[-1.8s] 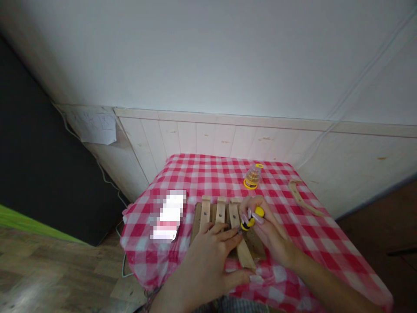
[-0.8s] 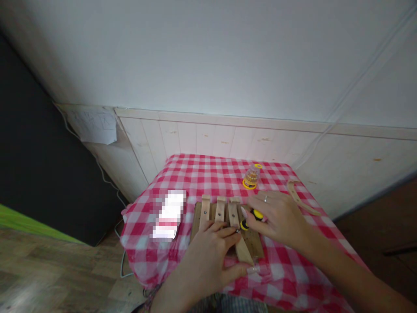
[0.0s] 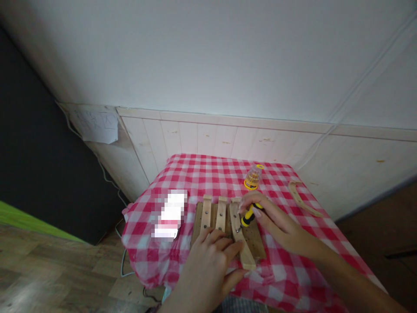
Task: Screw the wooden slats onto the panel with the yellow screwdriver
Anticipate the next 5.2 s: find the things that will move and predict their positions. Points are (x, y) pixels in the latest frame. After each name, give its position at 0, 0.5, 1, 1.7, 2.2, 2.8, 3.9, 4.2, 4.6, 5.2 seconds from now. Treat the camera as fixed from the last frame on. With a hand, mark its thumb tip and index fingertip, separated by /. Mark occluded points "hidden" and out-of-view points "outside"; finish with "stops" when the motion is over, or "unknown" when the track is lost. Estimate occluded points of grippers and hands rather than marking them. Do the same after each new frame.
right hand: (255, 211)/(243, 211) (254, 219)/(240, 222) (250, 212)/(254, 212) (251, 226)/(251, 220) (257, 211)/(245, 221) (259, 207)/(246, 225) (251, 213)/(246, 209) (262, 208)/(244, 213) (253, 217)/(249, 214) (259, 202)/(244, 216)

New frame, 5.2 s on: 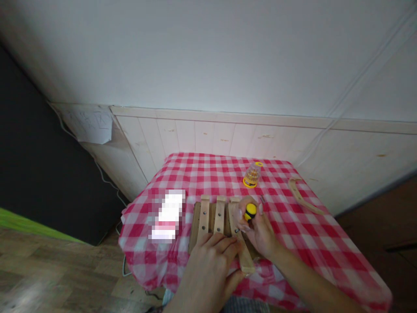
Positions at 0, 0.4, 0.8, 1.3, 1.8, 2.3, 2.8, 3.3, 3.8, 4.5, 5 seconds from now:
yellow and black screwdriver: (250, 213) (251, 215) (257, 216) (253, 217) (247, 210) (246, 210) (253, 219) (249, 213) (252, 216) (249, 213) (248, 212)
right hand: (258, 202)/(242, 216) (261, 205)/(244, 219) (271, 205)/(249, 218) (265, 206)/(245, 220) (255, 200)/(240, 210) (257, 202)/(238, 204) (248, 219)/(254, 214) (260, 201)/(246, 210) (261, 211)/(248, 209) (258, 207)/(240, 208) (245, 213)/(243, 209)

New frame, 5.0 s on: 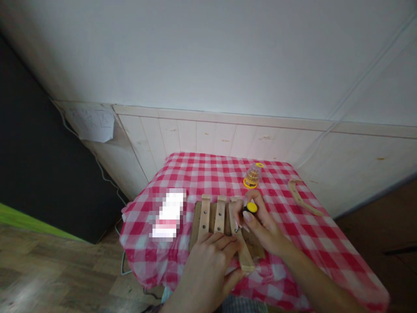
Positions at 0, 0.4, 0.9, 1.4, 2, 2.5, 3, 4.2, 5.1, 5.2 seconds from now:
yellow and black screwdriver: (249, 211) (245, 217) (251, 215) (253, 214) (246, 223) (255, 218) (248, 215) (253, 213) (252, 215) (251, 218)
left hand: (243, 273)/(244, 247) (243, 272)/(245, 245) (242, 272)/(244, 245) (242, 271)/(244, 246) (242, 273)/(244, 247) (244, 270)/(244, 246) (243, 270)/(244, 247) (248, 272)/(245, 250) stops
right hand: (247, 212)/(244, 209) (252, 214)/(240, 212) (261, 207)/(236, 213) (246, 214)/(247, 213) (247, 226)/(238, 219) (253, 207)/(243, 215) (255, 209)/(238, 210) (261, 201)/(244, 207) (262, 202)/(245, 211) (261, 210)/(243, 215)

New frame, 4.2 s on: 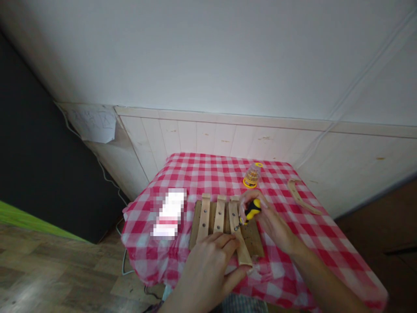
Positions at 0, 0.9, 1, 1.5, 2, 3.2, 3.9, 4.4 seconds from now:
right hand: (259, 199)/(243, 206) (260, 200)/(244, 209) (258, 208)/(242, 213) (254, 206)/(252, 212) (260, 202)/(244, 210) (256, 218)/(240, 213) (262, 213)/(249, 211) (250, 200)/(259, 208)

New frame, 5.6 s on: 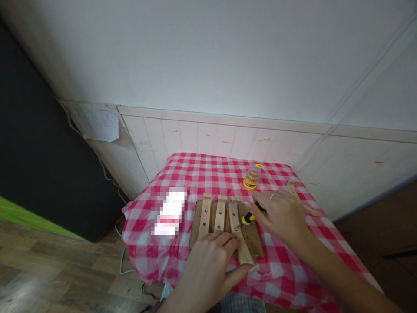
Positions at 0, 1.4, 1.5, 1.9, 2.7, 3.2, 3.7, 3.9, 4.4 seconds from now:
yellow and black screwdriver: (253, 215) (254, 218) (254, 218) (255, 216) (252, 218) (253, 217) (258, 217) (260, 219) (255, 217)
right hand: (244, 199)/(254, 205) (259, 211)/(246, 208) (258, 216)/(244, 213) (246, 209)/(251, 212) (264, 212)/(251, 221) (251, 215)/(248, 214) (262, 199)/(259, 207) (267, 217)/(260, 212) (254, 213)/(252, 214)

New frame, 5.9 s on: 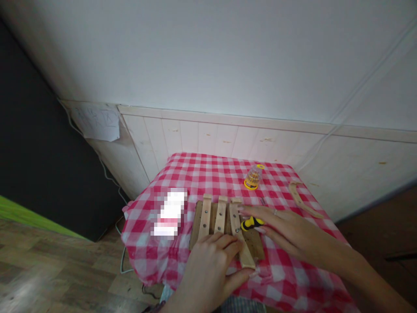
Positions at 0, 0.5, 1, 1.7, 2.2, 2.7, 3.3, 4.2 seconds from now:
right hand: (259, 224)/(238, 213) (247, 209)/(254, 211) (252, 220)/(238, 221) (250, 221)/(246, 219) (252, 212)/(243, 204) (246, 211)/(255, 213) (255, 225)/(245, 231) (250, 208)/(254, 212)

